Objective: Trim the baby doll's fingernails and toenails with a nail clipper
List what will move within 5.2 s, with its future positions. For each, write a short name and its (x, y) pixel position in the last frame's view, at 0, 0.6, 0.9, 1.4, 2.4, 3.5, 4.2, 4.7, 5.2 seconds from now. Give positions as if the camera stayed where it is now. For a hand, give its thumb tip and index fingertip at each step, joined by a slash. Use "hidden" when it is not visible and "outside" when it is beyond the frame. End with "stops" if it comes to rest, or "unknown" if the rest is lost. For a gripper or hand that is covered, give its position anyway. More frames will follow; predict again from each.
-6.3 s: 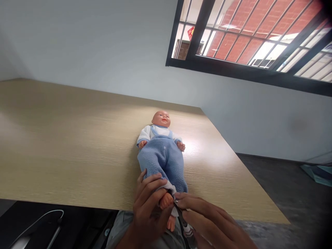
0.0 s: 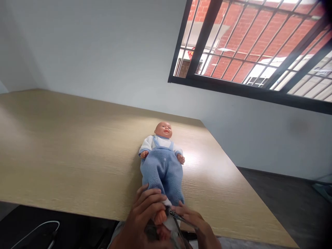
metal nail clipper: (180, 221) (158, 157) (155, 157) (162, 135) (158, 143) (158, 141) (153, 145) (158, 144) (157, 146)
baby doll in blue overalls: (162, 166) (163, 170) (164, 172) (162, 169) (161, 149) stops
left hand: (174, 242)/(166, 212) (163, 211)/(159, 219) (162, 224)/(160, 216) (147, 154)/(146, 154) (155, 145)/(157, 144) (155, 143)/(158, 140) (153, 142)/(157, 143) stops
right hand: (182, 228)/(182, 212) (162, 157)/(157, 156) (155, 156)/(153, 157) (158, 135)/(161, 138) (158, 145)/(157, 137) (161, 143)/(156, 135) (156, 142)/(150, 144) (158, 144)/(154, 139) (158, 142)/(153, 145)

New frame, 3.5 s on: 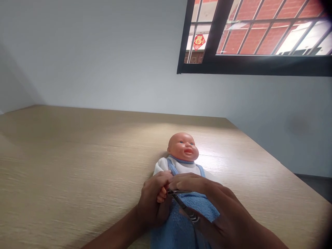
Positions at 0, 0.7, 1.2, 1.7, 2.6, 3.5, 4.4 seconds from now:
metal nail clipper: (183, 205) (173, 233) (182, 215) (183, 228) (176, 221) hidden hidden
left hand: (172, 193)/(178, 182) (168, 191)/(177, 190) (172, 194)/(174, 189) (172, 193)/(175, 188) (172, 196)/(174, 189) (170, 192)/(172, 187) (171, 191)/(170, 187)
right hand: (188, 202)/(175, 190) (179, 227)/(163, 215) (182, 206)/(172, 199) (182, 211)/(169, 218) (179, 211)/(171, 214) (186, 223)/(162, 224) (179, 231)/(161, 229)

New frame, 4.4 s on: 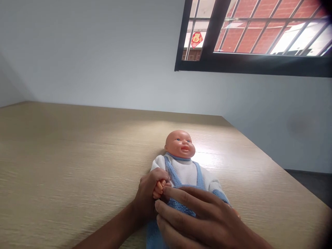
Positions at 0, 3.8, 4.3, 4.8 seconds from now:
metal nail clipper: hidden (224, 145) (222, 147) (249, 136)
baby doll in blue overalls: (183, 203) (228, 215) stops
right hand: (177, 226)/(158, 225) (222, 140)/(220, 141) (223, 141)/(220, 142) (246, 133)/(242, 132)

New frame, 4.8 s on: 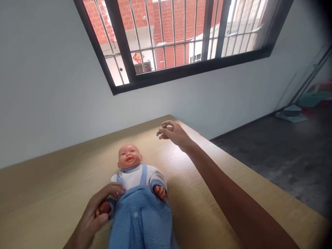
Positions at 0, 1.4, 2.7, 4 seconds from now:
metal nail clipper: (162, 129) (164, 182) (155, 185) (163, 174)
baby doll in blue overalls: (138, 210) (133, 201) stops
left hand: (110, 209)/(120, 194) (158, 178)/(161, 173) stops
right hand: (158, 129)/(159, 128) (161, 183)/(161, 176) (158, 184)/(154, 182) (160, 175)/(158, 169)

